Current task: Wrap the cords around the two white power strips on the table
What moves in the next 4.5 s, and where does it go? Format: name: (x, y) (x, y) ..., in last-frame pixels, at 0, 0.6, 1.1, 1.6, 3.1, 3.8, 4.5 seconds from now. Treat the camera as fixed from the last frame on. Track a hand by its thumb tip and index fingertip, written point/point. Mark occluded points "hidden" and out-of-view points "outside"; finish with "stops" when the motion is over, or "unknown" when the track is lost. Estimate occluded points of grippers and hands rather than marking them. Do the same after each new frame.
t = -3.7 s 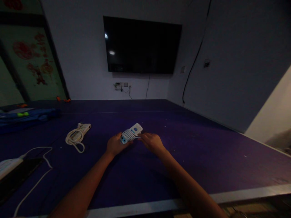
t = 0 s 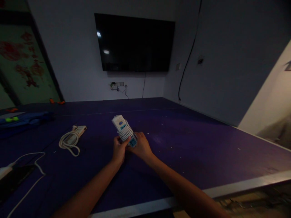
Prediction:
white and blue power strip: (125, 131) (148, 119) (174, 122) (172, 125) (172, 125) (172, 125) (174, 127)
left hand: (129, 136)/(122, 136) (132, 140)/(128, 132) (130, 139)/(128, 134) (130, 140)/(129, 135) (129, 140)/(129, 135) (129, 140)/(129, 136) (122, 135)/(120, 130)
right hand: (128, 147)/(132, 137) (150, 130)/(157, 124) (176, 130)/(179, 130) (174, 129)/(184, 125) (175, 131)/(178, 127) (175, 131)/(178, 127) (133, 142)/(138, 146)

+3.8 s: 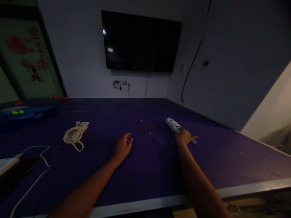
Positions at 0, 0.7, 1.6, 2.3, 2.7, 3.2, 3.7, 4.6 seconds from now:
white power strip with red switch: (79, 131) (79, 131) (79, 131) (89, 126) (128, 128) (133, 143) (134, 144) (135, 145)
left hand: (132, 138)/(131, 134) (125, 133)/(122, 128) (82, 136)/(65, 135) (88, 129)/(81, 129) (121, 131)/(118, 126) (129, 143)/(128, 134) stops
right hand: (177, 132)/(180, 129) (135, 141)/(140, 145) (140, 139)/(144, 143) (140, 138)/(144, 143) (146, 131)/(146, 123) (140, 150)/(136, 138) (139, 151)/(136, 138) (138, 154)/(136, 136)

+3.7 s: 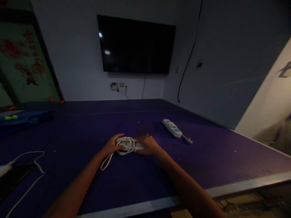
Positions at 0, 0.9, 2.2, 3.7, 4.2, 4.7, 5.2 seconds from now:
left hand: (125, 148)/(125, 135) (124, 147)/(124, 137) (123, 139)/(121, 139) (111, 130)/(125, 130) (111, 136)/(127, 130) (118, 144)/(129, 134) (128, 143)/(128, 137)
right hand: (136, 153)/(133, 139) (135, 155)/(133, 138) (151, 135)/(147, 132) (143, 130)/(142, 132) (143, 130)/(141, 132) (139, 132)/(139, 134) (137, 134)/(138, 137)

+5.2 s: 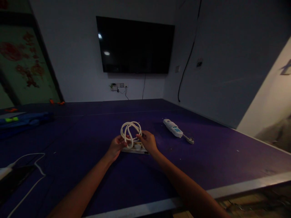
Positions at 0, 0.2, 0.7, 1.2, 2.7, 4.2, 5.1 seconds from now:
right hand: (137, 134)/(138, 137) (134, 137)/(137, 139) (136, 137)/(136, 135) (144, 129)/(143, 134) (139, 133)/(140, 137) (141, 131)/(141, 135) (151, 128)/(150, 133)

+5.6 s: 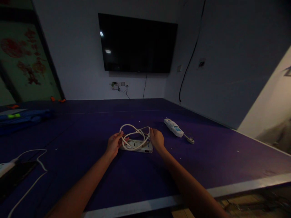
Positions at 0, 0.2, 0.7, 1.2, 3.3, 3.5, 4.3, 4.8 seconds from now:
white power strip with red switch: (136, 146) (136, 146) (136, 145) (139, 146) (94, 124) (101, 122) (106, 124) (115, 125)
left hand: (123, 132)/(123, 134) (122, 133)/(121, 136) (120, 132)/(121, 134) (137, 153)/(135, 138) (101, 127)/(95, 127) (107, 127)/(98, 126) (111, 129)/(101, 126) (117, 132)/(108, 125)
right hand: (150, 129)/(149, 134) (145, 131)/(146, 127) (133, 153)/(129, 144) (164, 122)/(160, 129) (153, 125)/(149, 137) (154, 129)/(160, 135) (151, 131)/(148, 131) (166, 127)/(165, 126)

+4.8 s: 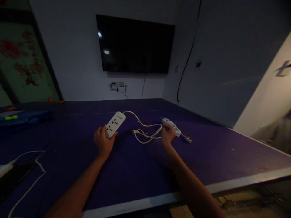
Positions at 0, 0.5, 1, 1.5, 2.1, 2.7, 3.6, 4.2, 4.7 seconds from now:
white power strip with red switch: (114, 125) (124, 130) (125, 130) (124, 131) (124, 130) (116, 127) (88, 132) (96, 130) (93, 131)
left hand: (116, 133)/(106, 125) (120, 138)/(114, 129) (125, 139)/(117, 128) (122, 138)/(118, 128) (127, 139)/(118, 127) (120, 132)/(114, 131) unknown
right hand: (164, 127)/(163, 126) (145, 128)/(144, 123) (138, 135)/(136, 125) (134, 141)/(133, 137) (133, 141)/(132, 138) (128, 146)/(125, 132) (141, 133)/(137, 134) (153, 131)/(152, 132) (153, 134)/(152, 135)

